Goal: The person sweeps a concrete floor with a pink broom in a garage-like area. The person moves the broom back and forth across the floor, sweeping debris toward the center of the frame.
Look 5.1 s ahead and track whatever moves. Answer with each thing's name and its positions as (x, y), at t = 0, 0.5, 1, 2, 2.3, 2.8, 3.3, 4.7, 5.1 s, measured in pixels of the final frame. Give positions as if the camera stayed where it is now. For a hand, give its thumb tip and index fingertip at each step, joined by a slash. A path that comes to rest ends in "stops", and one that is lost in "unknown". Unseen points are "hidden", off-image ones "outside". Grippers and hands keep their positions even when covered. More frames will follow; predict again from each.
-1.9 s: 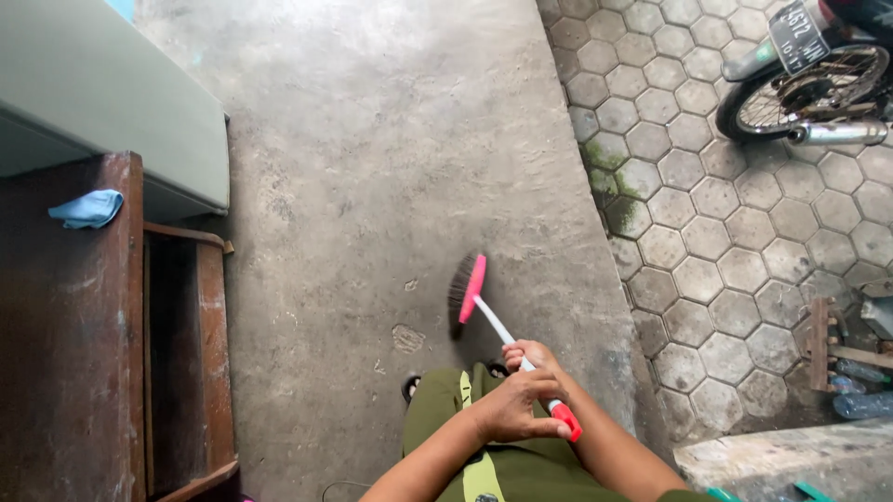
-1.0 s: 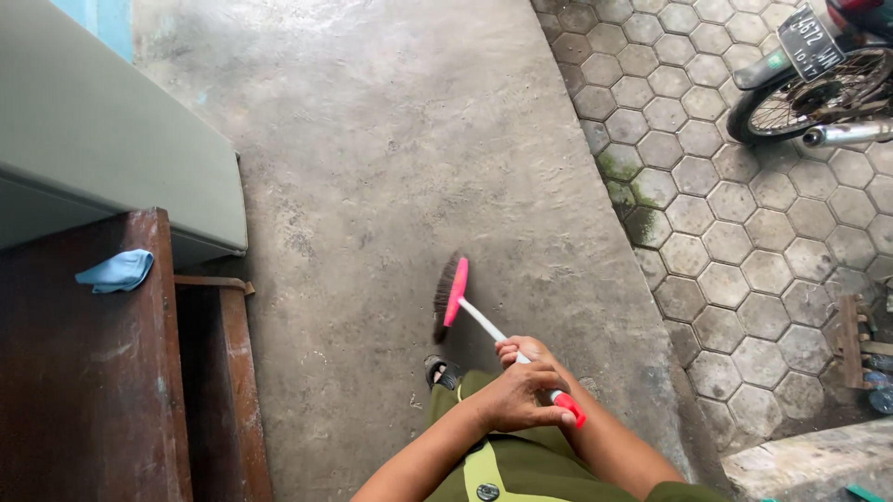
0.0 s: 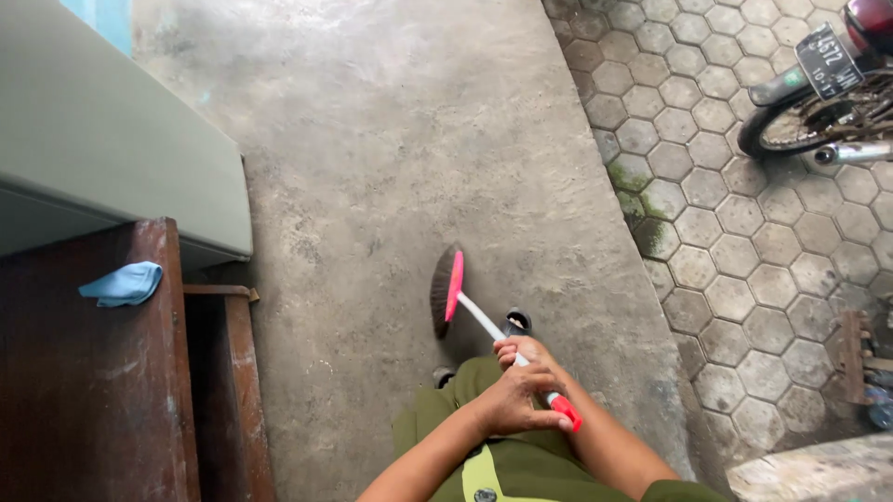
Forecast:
pink broom with white handle: (481, 318) (498, 277) (493, 284) (509, 247) (530, 228) (487, 240) (516, 192) (442, 168) (501, 158)
left hand: (567, 427)/(566, 396) (574, 431)/(575, 390) (568, 389)/(566, 364) (587, 344)/(576, 314) (601, 329)/(567, 315) (586, 297)/(564, 293) (577, 275)/(553, 269) (501, 215)/(476, 214) (521, 214)/(505, 213)
right hand: (495, 343)/(501, 345) (513, 309)/(510, 317) (506, 317)/(515, 323) (521, 288)/(523, 289) (528, 274)/(532, 275) (496, 275)/(502, 274) (513, 239)/(518, 242) (458, 213)/(461, 214) (499, 210)/(507, 211)

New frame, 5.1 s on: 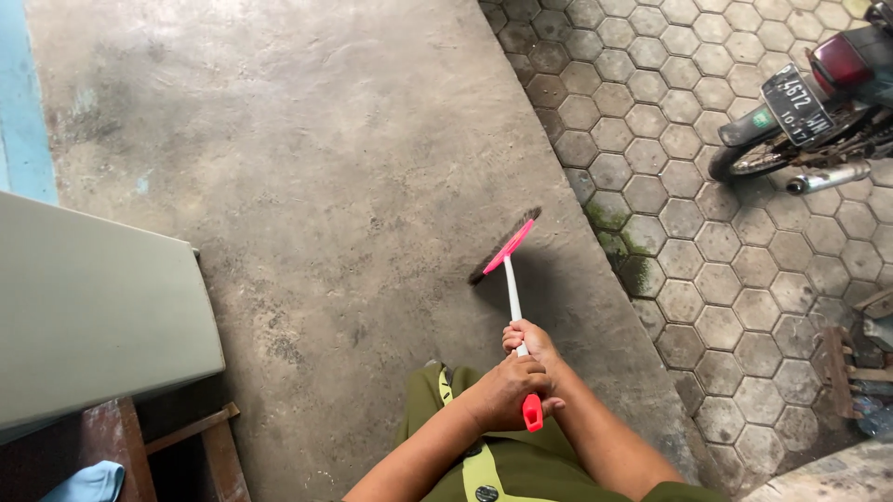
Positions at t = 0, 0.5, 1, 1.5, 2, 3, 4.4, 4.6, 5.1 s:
pink broom with white handle: (512, 291) (501, 284) (624, 266) (582, 264) (671, 271) (639, 365) (692, 409) (758, 423) (736, 438)
left hand: (561, 404)/(540, 397) (597, 389)/(565, 382) (684, 366)/(658, 359) (696, 361)/(659, 355) (746, 365)/(718, 359) outside/(713, 498) outside outside outside
right hand: (510, 326)/(519, 328) (507, 315)/(513, 320) (596, 302)/(606, 304) (576, 299)/(586, 305) (631, 307)/(639, 312) (614, 388)/(627, 393) (672, 425)/(681, 431) (714, 434)/(722, 437) (732, 453)/(731, 457)

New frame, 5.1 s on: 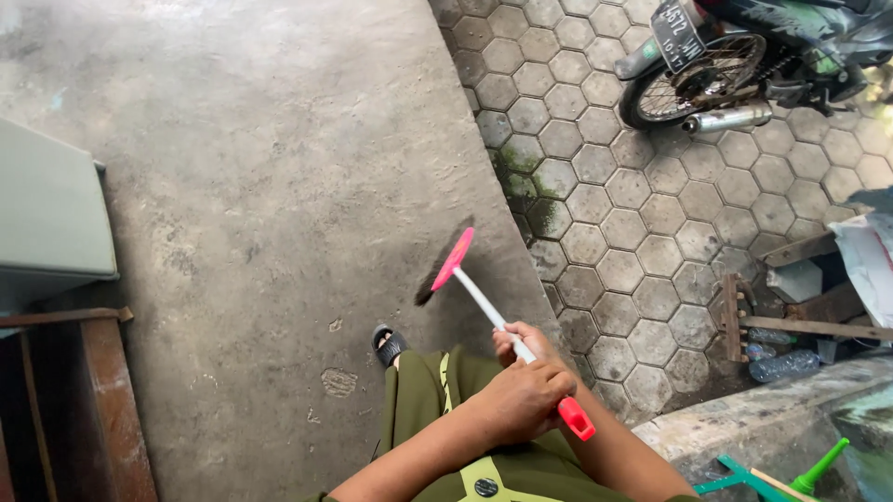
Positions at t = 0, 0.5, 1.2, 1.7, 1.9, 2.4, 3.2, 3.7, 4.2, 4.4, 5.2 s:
pink broom with white handle: (480, 300) (535, 323) (529, 349) (516, 344) (446, 352) (434, 368) (319, 407) (275, 390) (239, 409) (241, 369) (177, 384)
left hand: (565, 415)/(566, 393) (602, 423)/(600, 410) (612, 466)/(605, 453) (570, 486)/(557, 467) (536, 488)/(534, 475) (495, 480)/(491, 474) (394, 479)/(380, 472) outside (293, 456)/(283, 453) (264, 444)/(253, 444) (226, 406)/(218, 397)
right hand: (500, 327)/(501, 331) (536, 346)/(539, 347) (538, 372)/(540, 372) (519, 364)/(523, 364) (475, 371)/(481, 374) (462, 379)/(464, 379) (366, 407)/(372, 403) (339, 392)/(341, 392) (302, 396)/(305, 395) (309, 366)/(311, 365) (251, 377)/(252, 374)

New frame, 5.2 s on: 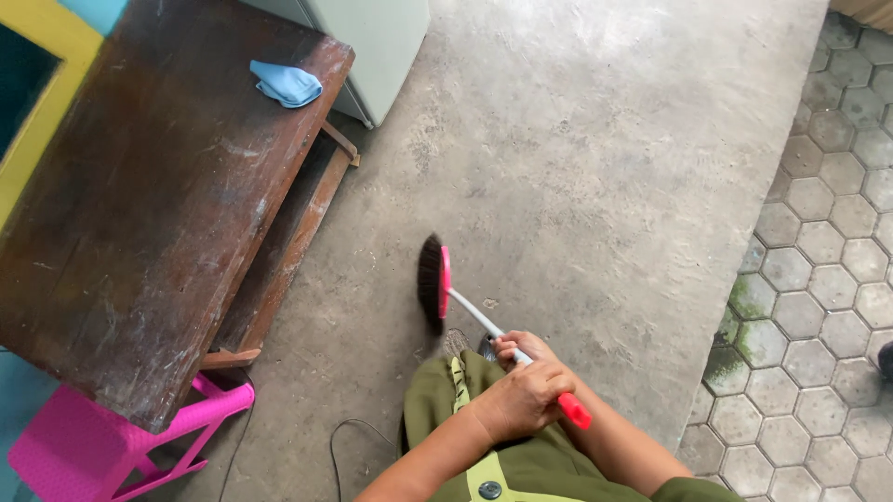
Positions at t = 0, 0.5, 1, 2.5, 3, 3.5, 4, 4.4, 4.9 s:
pink broom with white handle: (477, 314) (447, 300) (423, 295) (397, 267) (418, 273) (417, 230) (483, 224) (458, 190) (497, 208)
left hand: (564, 404)/(567, 394) (539, 407)/(527, 396) (489, 384)/(486, 369) (421, 397)/(405, 380) (434, 375)/(420, 364) (460, 338)/(446, 329) (503, 313)/(486, 302) (506, 292)/(488, 284) (513, 289)/(501, 279)
right hand: (498, 341)/(501, 340) (475, 333)/(477, 337) (452, 324)/(456, 324) (416, 301)/(416, 308) (430, 303)/(431, 304) (431, 272)/(433, 273) (483, 270)/(486, 270) (465, 237)/(462, 240) (494, 253)/(496, 254)

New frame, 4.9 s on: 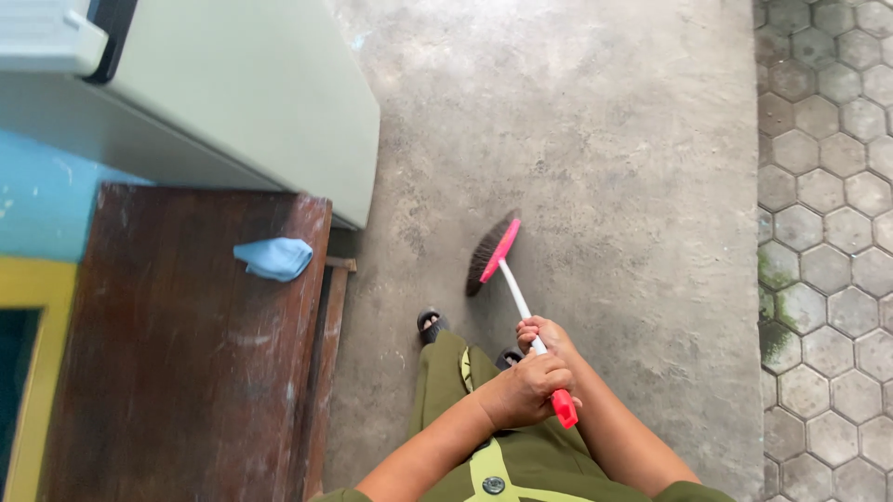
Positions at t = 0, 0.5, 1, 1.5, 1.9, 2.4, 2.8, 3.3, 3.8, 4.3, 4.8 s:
pink broom with white handle: (516, 291) (463, 259) (473, 260) (448, 234) (497, 209) (485, 199) (525, 173) (507, 183) (540, 171) (529, 206) (544, 207)
left hand: (581, 403)/(564, 392) (526, 379)/(503, 369) (498, 352)/(486, 344) (490, 308)/(474, 306) (505, 288)/(491, 283) (533, 261)/(521, 260) (563, 243)/(540, 234) (567, 245)/(544, 240) (589, 241)/(564, 229) (586, 283)/(583, 270) (584, 317)/(564, 299)
right hand: (522, 321)/(525, 323) (475, 295)/(479, 301) (481, 295)/(484, 299) (460, 272)/(464, 273) (492, 254)/(496, 256) (488, 243)/(492, 245) (517, 223)/(520, 225) (508, 231)/(510, 232) (532, 219)/(539, 225) (531, 247)/(533, 247) (535, 255)/(541, 256)

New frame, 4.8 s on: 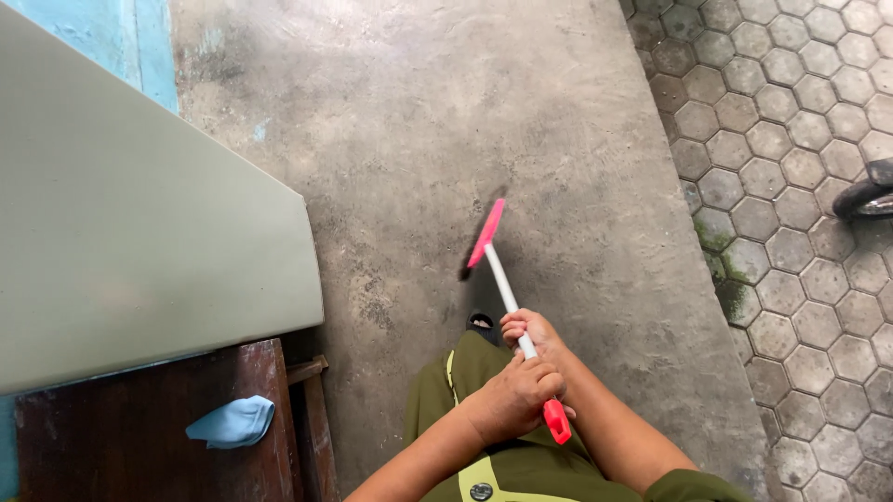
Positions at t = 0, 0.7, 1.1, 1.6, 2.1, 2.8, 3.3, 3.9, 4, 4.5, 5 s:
pink broom with white handle: (501, 282) (522, 325) (482, 340) (574, 338) (557, 353) (632, 347) (665, 361) (613, 343) (623, 348) (656, 311) (567, 296)
left hand: (576, 411)/(552, 395) (578, 469)/(555, 451) (563, 455)/(564, 448) (634, 485)/(610, 469) (646, 480)/(654, 477) outside/(705, 500) outside/(742, 491) (743, 474)/(732, 473) (744, 473)/(747, 478) (749, 442)/(734, 438) (669, 398)/(665, 388)
right hand: (506, 317)/(512, 318) (519, 351)/(524, 353) (498, 359)/(502, 361) (558, 362)/(562, 363) (559, 375)/(563, 376) (610, 377)/(614, 377) (626, 378)/(632, 379) (597, 358)/(601, 366) (599, 362)/(607, 366) (623, 332)/(627, 342) (565, 320)/(573, 324)

